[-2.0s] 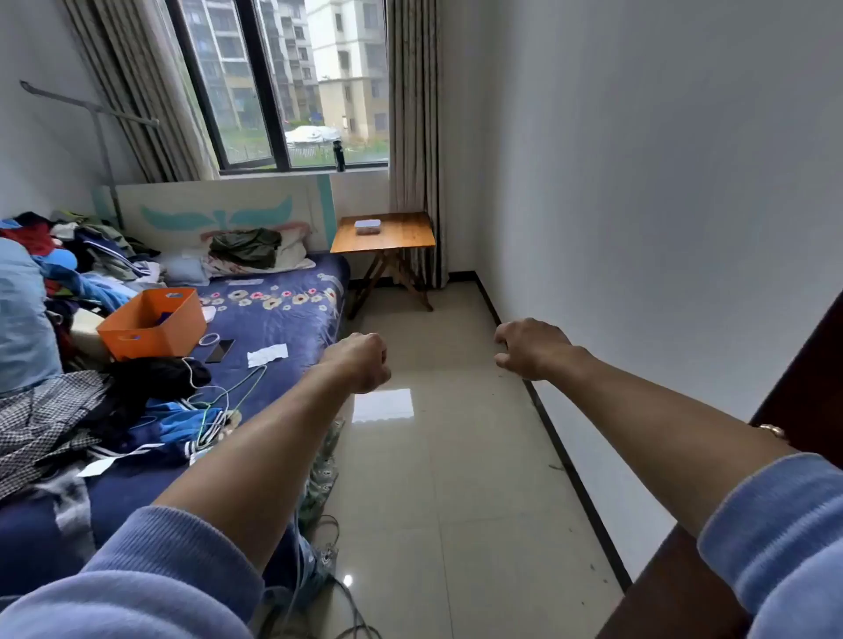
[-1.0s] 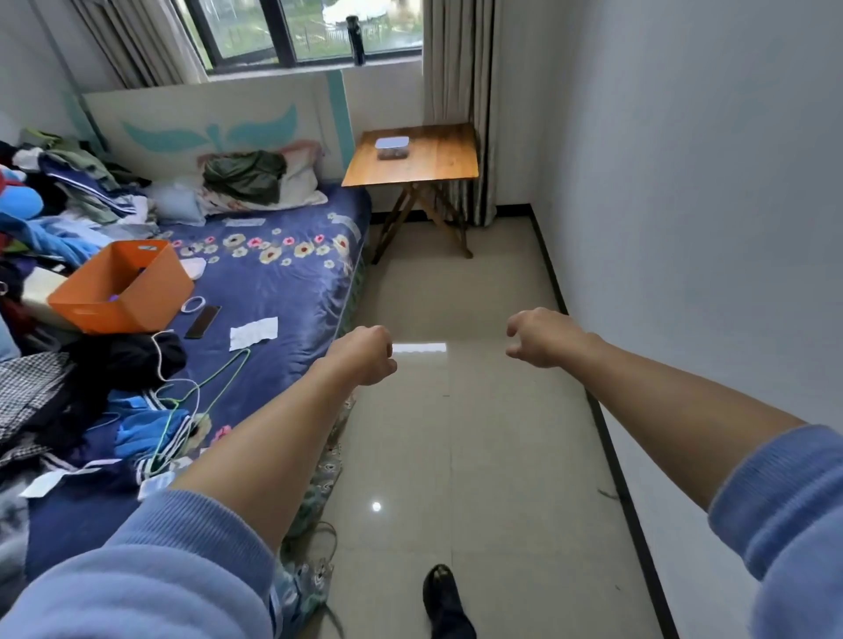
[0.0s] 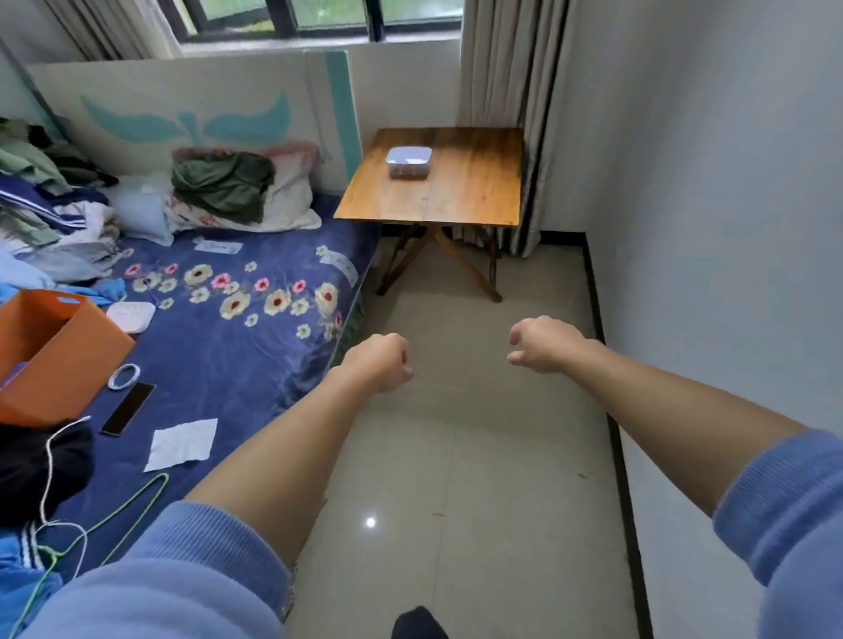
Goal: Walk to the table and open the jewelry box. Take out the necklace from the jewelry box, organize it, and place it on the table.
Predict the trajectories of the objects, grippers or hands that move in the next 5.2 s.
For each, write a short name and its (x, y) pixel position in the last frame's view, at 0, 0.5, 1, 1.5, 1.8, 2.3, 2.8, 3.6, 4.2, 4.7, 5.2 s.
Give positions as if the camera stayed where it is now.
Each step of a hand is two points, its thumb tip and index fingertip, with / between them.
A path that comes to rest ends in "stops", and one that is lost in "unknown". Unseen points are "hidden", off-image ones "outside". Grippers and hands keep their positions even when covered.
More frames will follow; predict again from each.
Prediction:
gold necklace with red pendant: hidden hidden hidden hidden hidden hidden hidden (408, 169) (406, 170) (405, 172) (426, 168)
left hand: (410, 368)/(404, 366) (382, 238)/(379, 239) (404, 180)/(401, 183) (369, 158)/(366, 162) (370, 155)/(368, 158) (384, 151)/(379, 157) (388, 156)/(388, 160) (390, 164)/(389, 170) (390, 165)/(390, 169) (390, 165)/(390, 169) (393, 155)/(395, 158)
right hand: (509, 356)/(513, 344) (456, 229)/(459, 227) (459, 180)/(462, 181) (414, 160)/(419, 162) (411, 154)/(415, 155) (419, 153)/(425, 149) (419, 154)/(426, 155) (437, 142)/(439, 145) (407, 162)/(407, 167) (407, 166)/(408, 171) (428, 164)/(424, 164)

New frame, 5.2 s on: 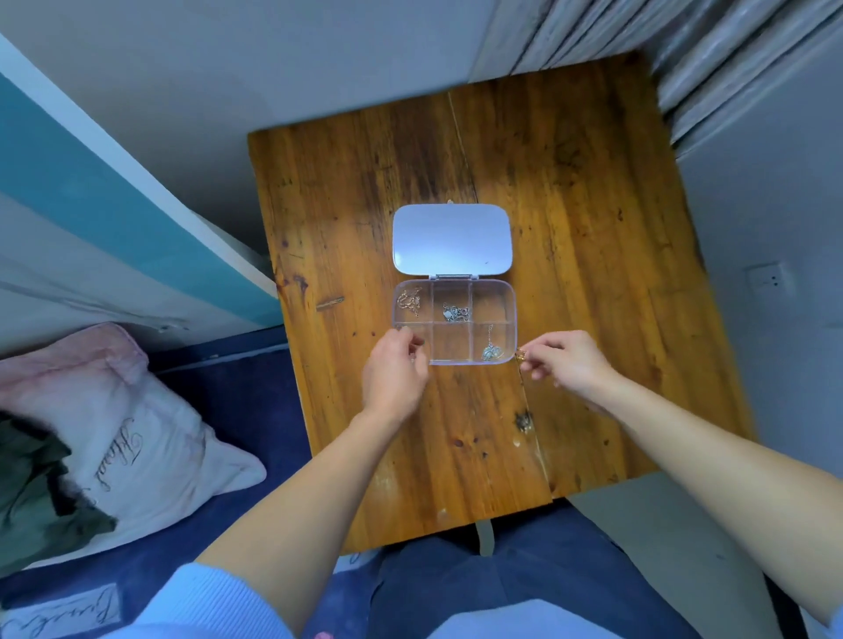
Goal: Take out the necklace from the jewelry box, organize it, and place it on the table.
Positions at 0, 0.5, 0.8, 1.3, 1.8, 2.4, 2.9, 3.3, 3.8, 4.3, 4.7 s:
clear plastic jewelry box with white lid: (454, 298) (454, 298) (454, 298) (454, 298) (454, 298) (454, 298) (454, 298) (454, 298) (455, 298) (454, 282) (453, 278)
gold necklace with red pendant: (522, 356) (553, 366) (582, 365) (601, 370) (561, 382) (392, 431) (356, 433) (364, 441) stops
silver necklace with round white pendant: (409, 342) (409, 342) (409, 342) (409, 342) (409, 342) (409, 342) (409, 342) (409, 342) (407, 345) (416, 336) (426, 334)
left hand: (419, 346)/(420, 343) (516, 353)/(520, 341) (521, 358)/(533, 343) (550, 371)/(550, 362) (512, 401)/(517, 400) (343, 382)/(347, 380) (333, 358)/(337, 360) (352, 334)/(347, 340) (400, 287)/(387, 299) (396, 293)/(391, 306) (382, 289)/(386, 300)
right hand: (532, 354)/(521, 360) (582, 372)/(584, 359) (618, 372)/(610, 366) (633, 372)/(626, 366) (597, 371)/(592, 368) (431, 469)/(433, 471) (379, 488)/(387, 494) (421, 412)/(427, 415) (405, 343)/(410, 335) (425, 332)/(425, 329) (448, 334)/(441, 323)

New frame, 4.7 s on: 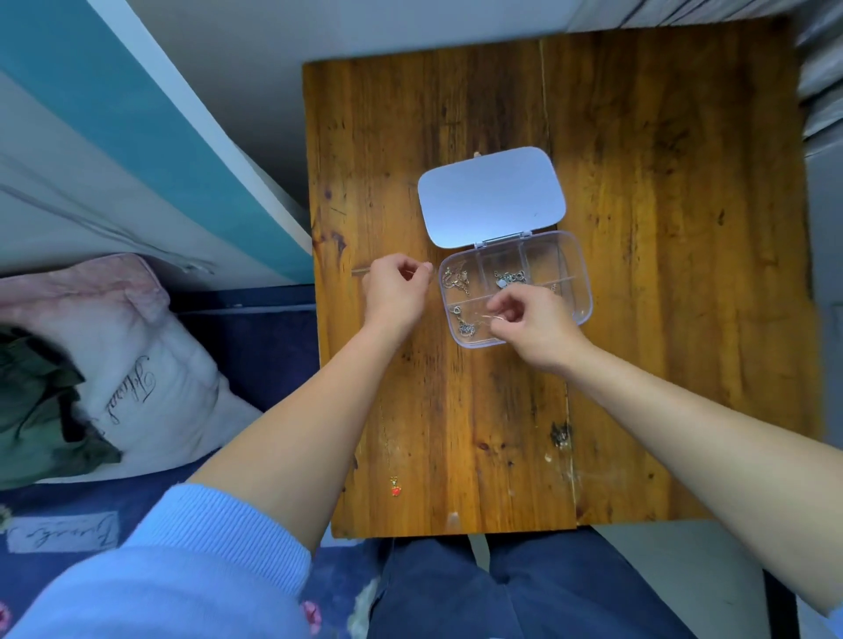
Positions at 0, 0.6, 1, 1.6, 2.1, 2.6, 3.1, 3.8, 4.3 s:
silver necklace with round white pendant: (470, 321) (536, 345) (558, 338) (451, 397) (423, 420) (436, 416) stops
thin silver necklace with small sparkly pendant: (551, 336) (551, 336) (551, 336) (551, 336) (551, 336) (551, 336) hidden hidden (571, 332)
left hand: (429, 263)/(431, 276) (511, 337)/(510, 327) (527, 325)/(512, 337) (394, 349)/(398, 351) (410, 347)/(420, 349) (453, 295)/(442, 301) stops
right hand: (495, 326)/(490, 312) (556, 366)/(551, 361) (580, 355)/(573, 352) (512, 436)/(508, 435) (425, 470)/(434, 483) (552, 346)/(556, 354) (561, 298)/(550, 293) (554, 331)/(557, 332) (579, 329)/(577, 332)

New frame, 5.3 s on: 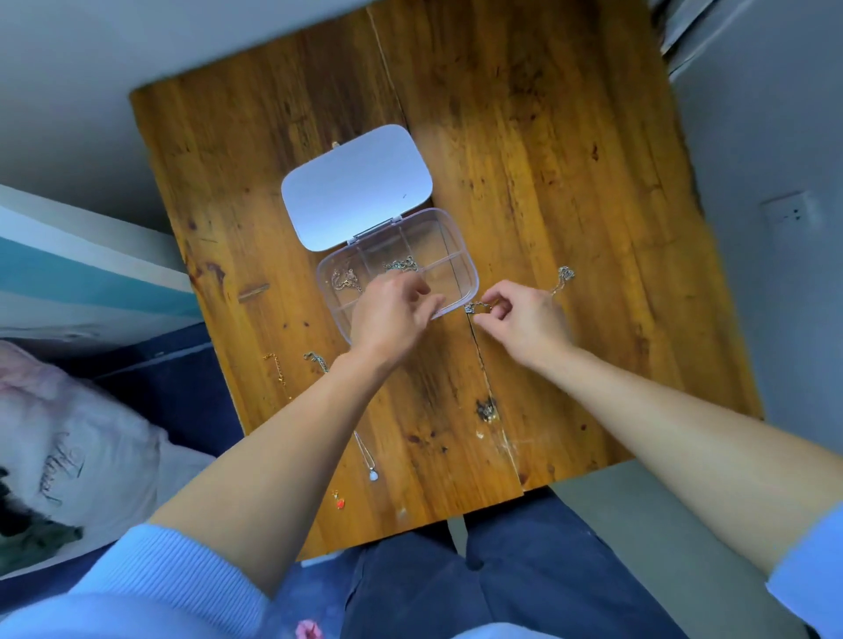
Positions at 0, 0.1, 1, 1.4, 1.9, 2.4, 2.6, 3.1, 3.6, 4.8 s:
thin silver necklace with small sparkly pendant: (477, 308) (473, 309) (540, 356) (543, 371) (541, 391) (409, 423) (397, 423) stops
silver necklace with round gray pendant: (402, 265) (402, 265) (402, 265) (402, 265) (402, 265) (402, 265) (402, 265) (402, 265) hidden (468, 311)
left hand: (444, 293)/(428, 296) (411, 289)/(402, 295) (472, 366)/(463, 366) (559, 302)/(530, 289) (522, 312)/(519, 324) (362, 364)/(355, 363) (358, 358)/(357, 356) (317, 313)/(317, 325) (339, 304)/(331, 308) (452, 306)/(459, 295)
right hand: (472, 317)/(481, 307) (457, 315)/(473, 306) (540, 436)/(548, 437) (552, 440)/(553, 442) (559, 455)/(563, 457) (456, 482)/(456, 482) (433, 483)/(433, 484) (435, 360)/(435, 365) (384, 271)/(394, 246) (481, 330)/(482, 328)

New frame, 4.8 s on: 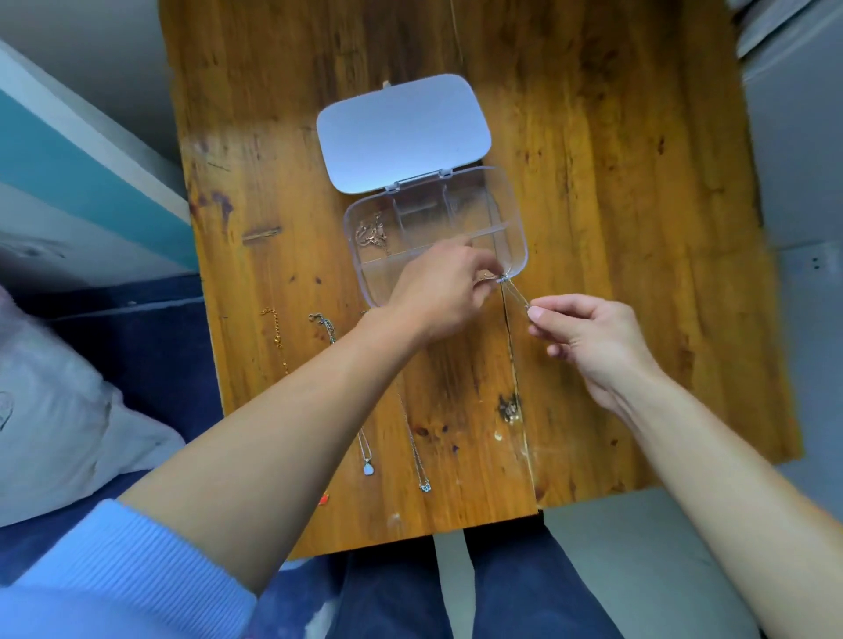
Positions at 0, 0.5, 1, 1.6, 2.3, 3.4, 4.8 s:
silver necklace with round gray pendant: (511, 289) (536, 276) (467, 257) (526, 292) (463, 365) (448, 403) (448, 403)
rose-gold necklace with flower pendant: (370, 233) (370, 233) (370, 233) (370, 233) (370, 233) (370, 233) (430, 263)
left hand: (498, 278)/(504, 269) (487, 264)/(479, 271) (362, 225)/(370, 232) (502, 304)/(495, 300) (406, 318)/(411, 323) (348, 306)/(358, 305) (377, 244)/(391, 234)
right hand: (526, 311)/(529, 308) (584, 285)/(585, 282) (574, 290)/(561, 283) (565, 297)/(552, 285) (527, 419)/(517, 415) (492, 378)/(500, 387) (464, 280)/(462, 268)

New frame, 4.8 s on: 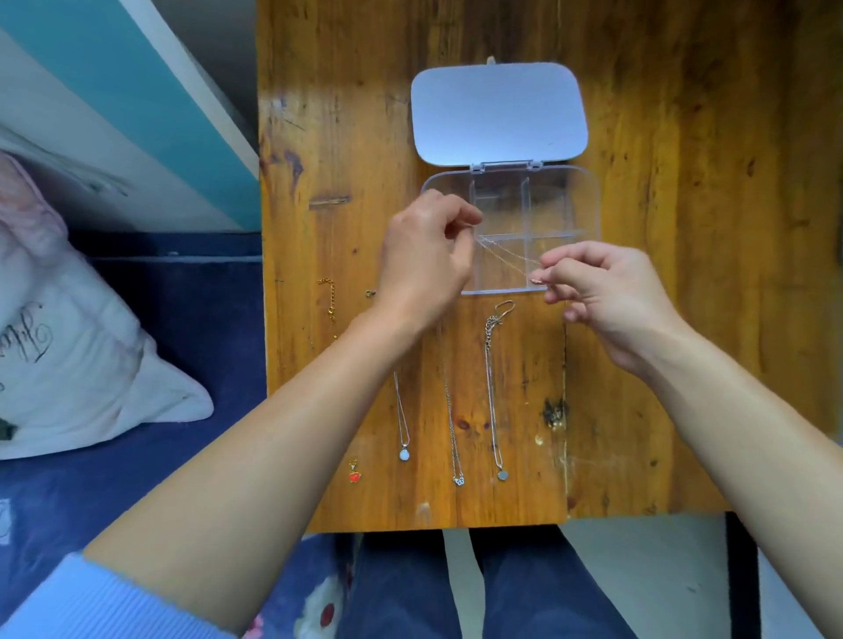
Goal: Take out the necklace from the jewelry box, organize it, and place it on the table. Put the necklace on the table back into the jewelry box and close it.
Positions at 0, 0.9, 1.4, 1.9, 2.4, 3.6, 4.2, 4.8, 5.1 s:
silver necklace with round gray pendant: (493, 389) (493, 389) (493, 389) (493, 389) (493, 389) (488, 379) (534, 252) (500, 208) (504, 216)
rose-gold necklace with flower pendant: (507, 256) (569, 302) (557, 337) (573, 403) (565, 400) (548, 404) stops
left hand: (459, 227)/(474, 220) (505, 252)/(509, 250) (478, 274)/(506, 267) (539, 316)/(552, 319) (537, 311)/(544, 316) (385, 319)/(372, 308) (414, 360)/(379, 365) (394, 360)/(384, 359) (405, 362)/(390, 361)
right hand: (540, 278)/(541, 265) (602, 330)/(601, 323) (611, 378)/(601, 373) (578, 479)/(579, 487) (549, 476)/(561, 492) (490, 378)/(496, 394) (573, 211)/(560, 199) (526, 191)/(512, 186) (575, 192)/(566, 168)

